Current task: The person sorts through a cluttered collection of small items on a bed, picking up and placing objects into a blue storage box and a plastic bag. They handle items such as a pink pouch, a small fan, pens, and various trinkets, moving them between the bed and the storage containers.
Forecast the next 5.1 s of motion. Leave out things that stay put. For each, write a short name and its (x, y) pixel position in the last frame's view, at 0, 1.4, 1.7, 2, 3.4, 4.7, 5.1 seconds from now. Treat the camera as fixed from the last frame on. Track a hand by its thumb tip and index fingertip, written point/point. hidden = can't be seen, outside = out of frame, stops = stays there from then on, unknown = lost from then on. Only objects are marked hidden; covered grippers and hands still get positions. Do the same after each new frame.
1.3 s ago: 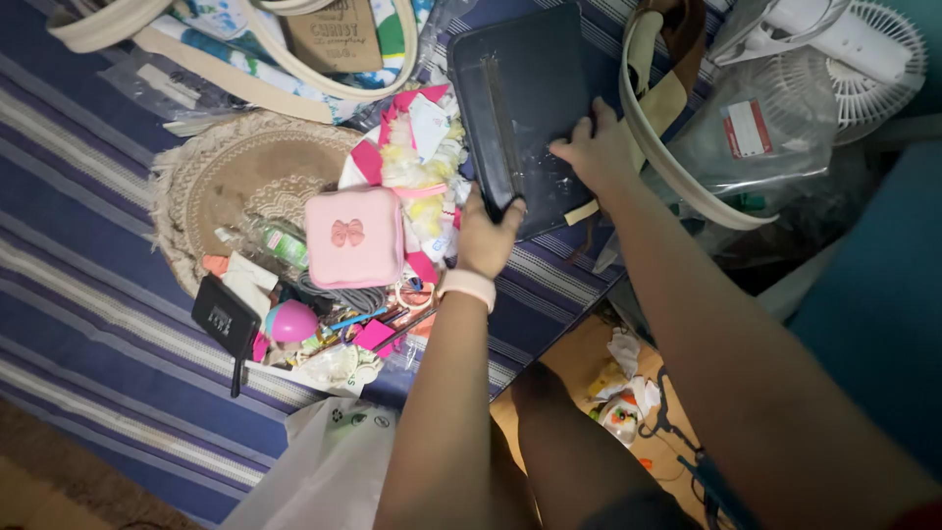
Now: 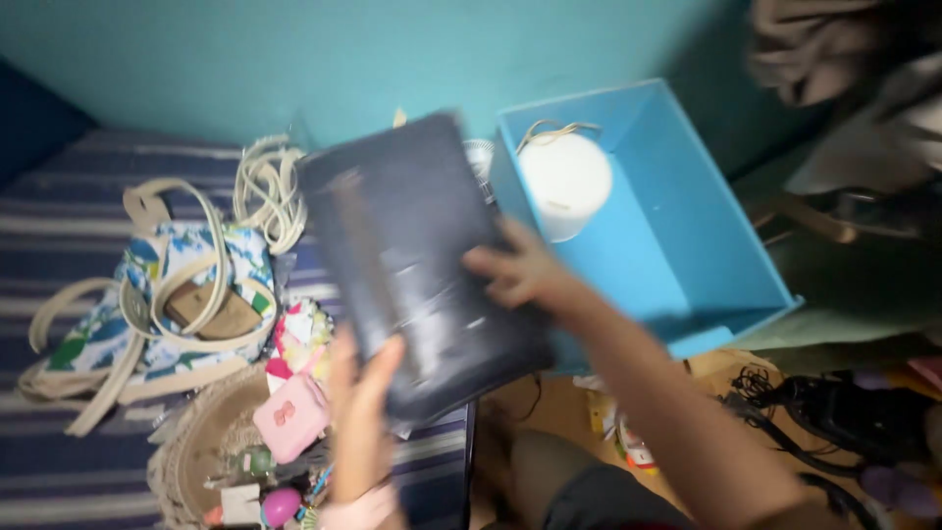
dark flat rectangular case: (424, 268) (630, 167) (643, 178) (630, 186) stops
yellow and white fluffy pom-pom: (305, 342) (305, 342) (305, 342) (305, 342) (313, 312) (341, 284) (322, 297)
white cloth: (330, 356) (330, 356) (330, 356) (330, 356) (330, 356) (224, 315) (322, 317)
magenta ribbon: (280, 346) (280, 346) (280, 346) (280, 346) (280, 346) (280, 346) (321, 347)
pink pouch with a bow: (291, 417) (291, 417) (291, 417) (291, 417) (259, 363) (299, 392) (299, 392)
left hand: (394, 344)/(366, 304) (623, 311)/(620, 283) (624, 277)/(623, 244) (487, 267)/(489, 251) (329, 382)/(301, 378) (203, 338)/(174, 323) (294, 317)/(307, 306)
right hand: (477, 274)/(485, 216) (646, 177)/(670, 128) (615, 168)/(628, 120) (496, 197)/(488, 159) (364, 345)/(345, 326) (392, 274)/(381, 256) (384, 265)/(371, 235)

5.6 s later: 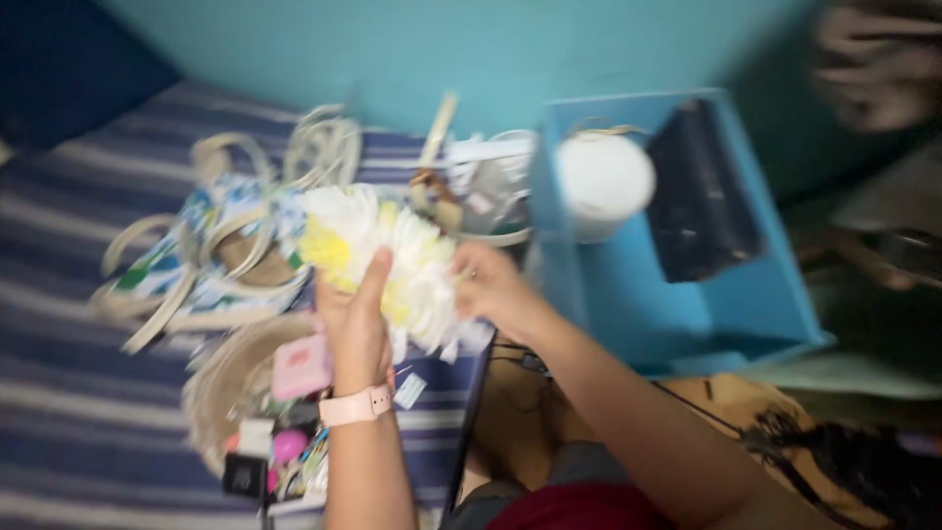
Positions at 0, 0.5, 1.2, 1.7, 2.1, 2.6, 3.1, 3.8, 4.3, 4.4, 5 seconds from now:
yellow and white fluffy pom-pom: (380, 258) (707, 254) (593, 300) (595, 310) (585, 295) (600, 299) (600, 299) hidden hidden hidden hidden
white cloth: (434, 317) (646, 324) (612, 345) (615, 353) (605, 337) (628, 334) hidden hidden hidden hidden hidden
magenta ribbon: (439, 348) (518, 352) (550, 339) (449, 316) (432, 334) (428, 332) (330, 404) (389, 222) (374, 251) stops
pink pouch with a bow: (302, 367) (302, 367) (302, 367) (302, 367) (302, 367) (302, 367) (302, 367) (302, 367) (302, 367) (331, 318) (328, 332)
left hand: (386, 256)/(349, 222) (714, 261)/(701, 201) (557, 304)/(543, 320) (410, 271)/(414, 298) (388, 296)/(395, 319) (395, 309)/(398, 311) (255, 412)/(258, 410) (424, 395)/(415, 378) (420, 380)/(422, 385) (416, 387)/(412, 383) (381, 388)/(376, 384)
right hand: (456, 283)/(457, 262) (707, 259)/(706, 172) (621, 308)/(623, 268) (594, 310)/(586, 287) (602, 307)/(588, 266) (517, 280)/(484, 236) (414, 414)/(405, 404) (395, 213)/(397, 200) (417, 320)/(410, 310) (396, 323)/(395, 310) (411, 323)/(399, 318)

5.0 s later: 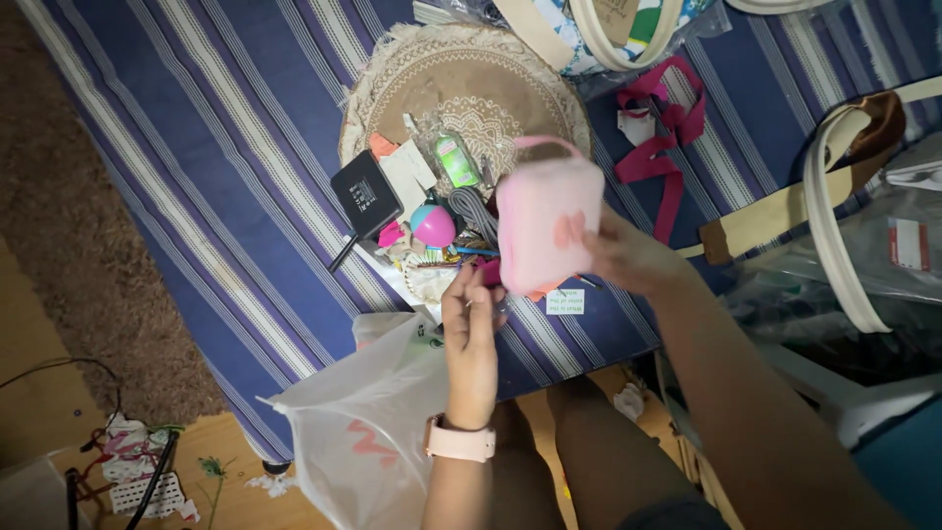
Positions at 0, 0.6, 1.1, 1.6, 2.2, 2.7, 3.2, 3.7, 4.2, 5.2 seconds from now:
pink pouch with a bow: (549, 225) (571, 347) (679, 202) (664, 171) stops
frosted white plastic bag: (368, 420) (368, 420) (368, 420) (368, 420) (371, 384) (156, 330) (197, 303) stops
bundled grey cord: (474, 213) (474, 213) (474, 213) (490, 186) (480, 240) (459, 272) (444, 282) (474, 356) (496, 370) (541, 278)
left hand: (481, 295)/(468, 271) (570, 340)/(541, 304) (514, 247)/(501, 224) (523, 220)/(518, 204) (461, 321)/(458, 311) (343, 277)/(346, 264) (488, 268)/(478, 241) (509, 341)/(498, 331) (486, 378)/(494, 361) (406, 226)/(387, 217)
right hand: (584, 253)/(557, 212) (595, 299)/(565, 269) (737, 180)/(730, 158) (561, 249)/(570, 206) (487, 273)/(484, 248) (476, 303)/(473, 285) (499, 313)/(481, 261) (514, 372)/(520, 315) (502, 380)/(502, 361) (536, 301)/(539, 278)

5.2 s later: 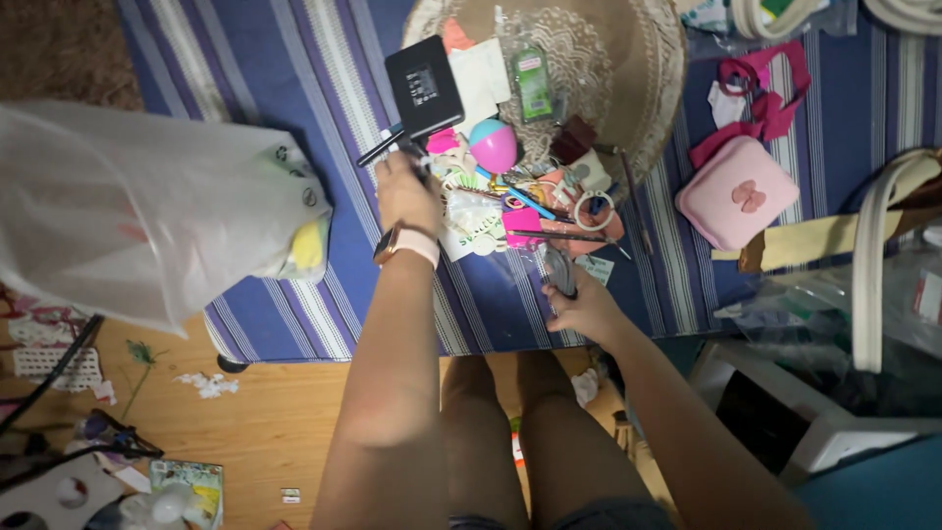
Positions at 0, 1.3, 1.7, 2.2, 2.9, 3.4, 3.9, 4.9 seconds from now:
bundled grey cord: (561, 272) (627, 237) stops
small clear zip bag: hidden (471, 228) (514, 252) (519, 261) (518, 270) (528, 257) (537, 258) (548, 238)
left hand: (430, 181)/(412, 165) (454, 249)/(456, 245) (525, 274)/(519, 268) (523, 282)/(525, 276) (533, 289)/(521, 286) (520, 284)/(528, 278) (515, 277)/(524, 259) (538, 253)/(526, 219)
right hand: (546, 295)/(551, 272) (487, 246)/(493, 228) (528, 279)/(527, 263) (522, 294)/(525, 266) (541, 297)/(539, 274) (547, 279)/(544, 273) (541, 280)/(536, 249) (548, 269)/(559, 214)

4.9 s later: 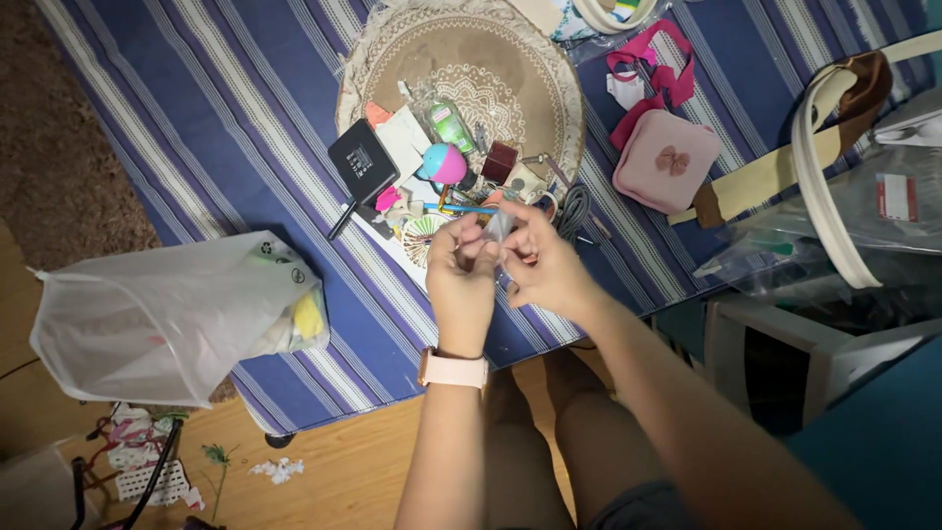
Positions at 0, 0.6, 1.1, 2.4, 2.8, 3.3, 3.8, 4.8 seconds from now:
small clear zip bag: (497, 231) (484, 268) (492, 287) (466, 295) (453, 292) (447, 283) (444, 287) outside
blue pen: (461, 208) (461, 208) (461, 208) (461, 208) (456, 228) (437, 175) stops
left hand: (494, 247)/(473, 219) (476, 272)/(467, 235) (490, 306)/(485, 292) (501, 295)/(468, 280) (488, 286)/(461, 277) (478, 275)/(451, 267) (476, 277)/(450, 271) outside
right hand: (502, 260)/(502, 206) (498, 292)/(495, 252) (508, 305)/(515, 279) (494, 264)/(482, 238) (495, 291)/(477, 253) (487, 234)/(467, 217) (487, 222)/(486, 211) outside

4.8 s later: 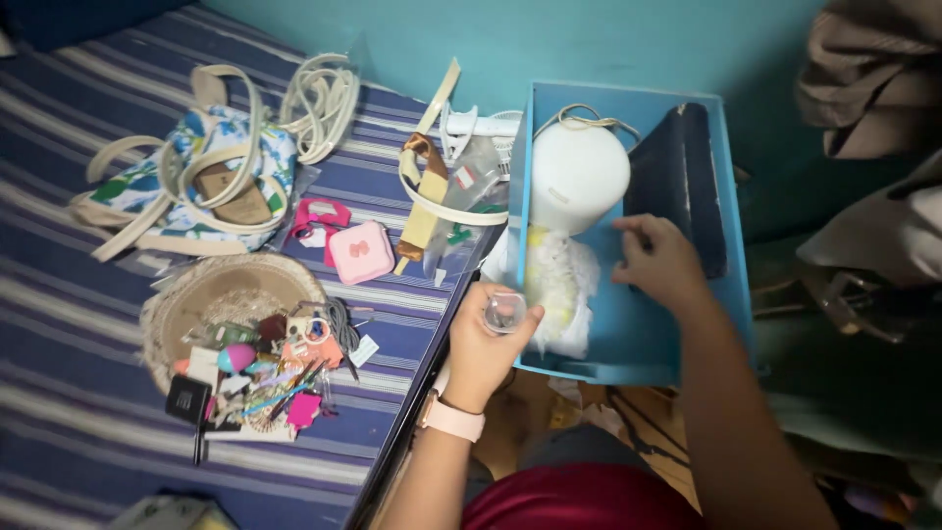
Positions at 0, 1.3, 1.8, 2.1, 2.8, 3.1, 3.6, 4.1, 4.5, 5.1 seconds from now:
small clear zip bag: (503, 311) (289, 401) (289, 400) (291, 396) (304, 388) (308, 394) (308, 394) (315, 397) (323, 413) (330, 429)
left hand: (541, 312)/(514, 300) (306, 383)/(288, 390) (304, 379)/(290, 387) (306, 377)/(293, 385) (318, 381)/(300, 377) (319, 381)/(303, 384) (317, 383)/(302, 384) (327, 390)/(309, 385) (337, 397)/(321, 402) (341, 418)/(327, 417)
right hand: (624, 237)/(617, 228) (314, 323)/(314, 316) (325, 335)/(321, 321) (325, 337)/(327, 328) (305, 386)/(304, 376) (319, 335)/(320, 329) (318, 334)/(319, 327) (300, 394)/(295, 387) (355, 384)/(353, 377) (372, 357)/(346, 342)

